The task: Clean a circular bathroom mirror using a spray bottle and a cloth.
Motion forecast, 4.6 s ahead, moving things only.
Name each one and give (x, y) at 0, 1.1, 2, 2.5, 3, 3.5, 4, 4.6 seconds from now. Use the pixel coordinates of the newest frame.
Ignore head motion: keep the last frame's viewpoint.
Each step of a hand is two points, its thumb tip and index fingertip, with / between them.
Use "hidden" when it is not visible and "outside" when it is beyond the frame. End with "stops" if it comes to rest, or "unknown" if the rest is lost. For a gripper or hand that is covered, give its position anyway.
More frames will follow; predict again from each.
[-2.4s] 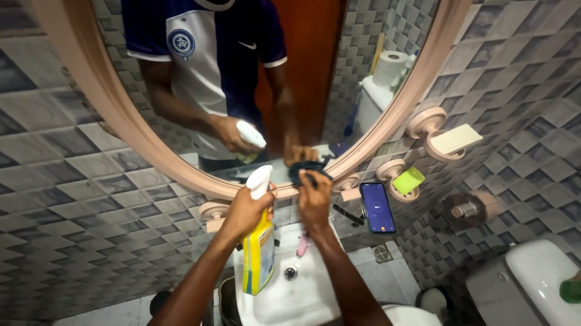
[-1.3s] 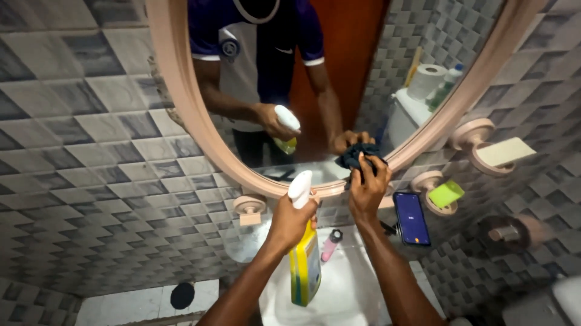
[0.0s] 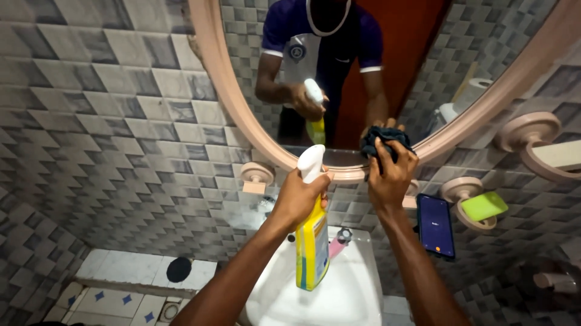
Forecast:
yellow spray bottle with white nozzle: (311, 225) (320, 209) (313, 198) (315, 196) (314, 196) (313, 198) stops
dark teal cloth: (385, 141) (378, 139) (354, 136) (381, 120) (369, 149) (359, 129) (367, 148) (343, 128)
left hand: (331, 176)/(328, 174) (336, 159)/(333, 163) (334, 147)/(331, 155) (336, 145)/(332, 151) (333, 146)/(330, 152) (332, 147)/(330, 151) (328, 149)/(327, 153) (325, 149)/(322, 152)
right hand: (372, 158)/(376, 140) (362, 157)/(358, 142) (342, 159)/(332, 145) (368, 137)/(368, 120) (361, 171)/(350, 161) (347, 148)/(344, 128) (365, 170)/(355, 156) (329, 154)/(324, 133)

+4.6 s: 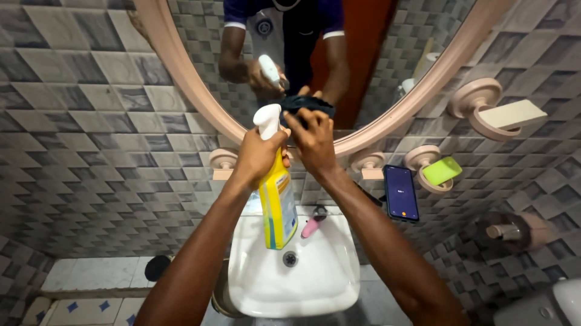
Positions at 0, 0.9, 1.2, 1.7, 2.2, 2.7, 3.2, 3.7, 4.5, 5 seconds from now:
yellow spray bottle with white nozzle: (276, 184) (264, 186) (264, 187) (265, 188) (268, 187) (275, 187) (284, 187) (293, 184) (304, 182) (311, 181)
dark teal cloth: (306, 108) (319, 91) (293, 106) (327, 122) (302, 94) (309, 128) (344, 91) (326, 116) (342, 88) (345, 112)
left hand: (288, 131)/(286, 135) (274, 134)/(272, 138) (274, 135)/(273, 140) (274, 135)/(273, 139) (276, 135)/(275, 138) (285, 137)/(284, 143) (296, 137)/(295, 140) (307, 136)/(307, 138) (319, 134)/(319, 137) (327, 133)/(324, 136)
right hand: (294, 137)/(287, 115) (308, 116)/(304, 93) (289, 131)/(276, 117) (329, 146)/(315, 137) (295, 120)/(287, 102) (313, 155)/(297, 146) (334, 114)/(330, 97) (327, 142)/(313, 131) (334, 113)/(332, 96) (346, 140)/(335, 128)

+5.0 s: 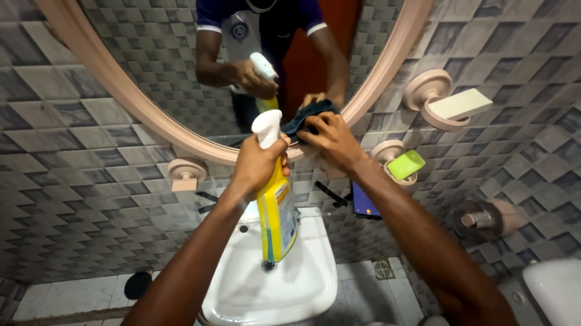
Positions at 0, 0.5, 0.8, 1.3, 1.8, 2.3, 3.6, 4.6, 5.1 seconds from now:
yellow spray bottle with white nozzle: (275, 192) (274, 192) (273, 190) (282, 194) (276, 190) (275, 192) (234, 203) (213, 205) (206, 205)
dark teal cloth: (310, 117) (326, 82) (309, 102) (343, 87) (304, 114) (347, 90) (252, 103) (254, 77) (272, 108)
left hand: (287, 141)/(286, 144) (284, 142)/(284, 144) (283, 138)/(284, 144) (292, 141)/(292, 145) (284, 140)/(286, 142) (285, 141)/(286, 144) (233, 150)/(232, 151) (211, 154)/(211, 153) (203, 155)/(204, 155)
right hand: (313, 145)/(301, 134) (313, 105)/(313, 86) (308, 130)/(294, 117) (334, 108)/(332, 91) (297, 143)/(286, 129) (346, 113)/(337, 109) (258, 132)/(240, 117) (255, 104)/(248, 69) (281, 130)/(265, 110)

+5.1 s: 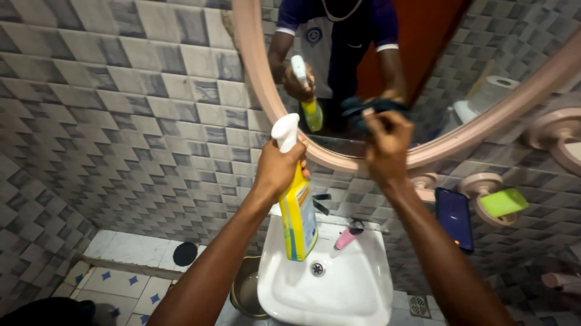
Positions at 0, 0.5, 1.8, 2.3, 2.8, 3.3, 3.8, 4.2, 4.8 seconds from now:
dark teal cloth: (373, 113) (351, 70) (319, 96) (361, 95) (312, 96) (343, 132) (368, 81) (343, 122) (380, 88)
right hand: (374, 136)/(368, 114) (349, 95)/(357, 59) (325, 113)/(313, 91) (358, 122)/(352, 96) (318, 112)/(307, 91) (348, 155)/(335, 138) (368, 104)/(367, 74) (351, 141)/(336, 124) (375, 110)/(375, 83)

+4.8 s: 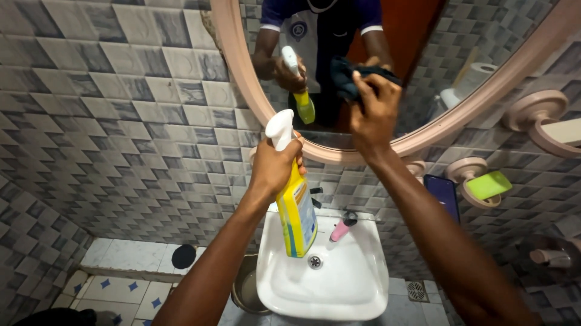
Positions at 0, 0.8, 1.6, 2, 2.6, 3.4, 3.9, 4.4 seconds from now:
yellow spray bottle with white nozzle: (293, 188) (296, 191) (305, 188) (315, 187) (316, 161) (329, 163) (330, 155) (338, 147)
dark teal cloth: (361, 79) (352, 131) (331, 88) (352, 126) (371, 126) (375, 128) (392, 115) (399, 110)
left hand: (300, 141)/(299, 140) (305, 143)/(303, 142) (314, 138)/(311, 138) (327, 136)/(324, 135) (335, 120)/(326, 119) (354, 129)/(338, 122) (358, 126)/(342, 111) (319, 119)/(314, 95)
right hand: (358, 101)/(356, 74) (357, 155)/(341, 142) (337, 110)/(327, 85) (356, 146)/(342, 129) (371, 148)/(362, 127) (372, 150)/(365, 126) (383, 138)/(386, 113) (390, 130)/(395, 106)

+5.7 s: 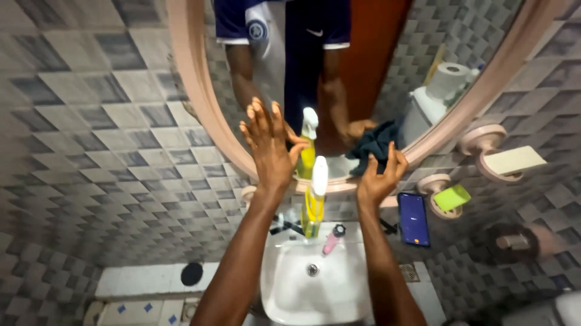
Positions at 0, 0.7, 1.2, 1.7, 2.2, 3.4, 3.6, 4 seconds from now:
dark teal cloth: (374, 147) (382, 123) (342, 111) (358, 108) (347, 118) (304, 121) (320, 116) (291, 110)
left hand: (306, 145)/(274, 107) (311, 144)/(276, 107) (310, 146)/(274, 108) (310, 147)/(275, 111) (310, 148)/(273, 112) (299, 150)/(260, 114) (304, 150)/(260, 117) (295, 151)/(257, 117)
right hand: (369, 158)/(390, 142) (375, 133)/(396, 116) (345, 135)/(348, 106) (356, 129)/(368, 101) (347, 141)/(342, 117) (310, 140)/(301, 118) (325, 139)/(317, 117) (301, 132)/(295, 108)

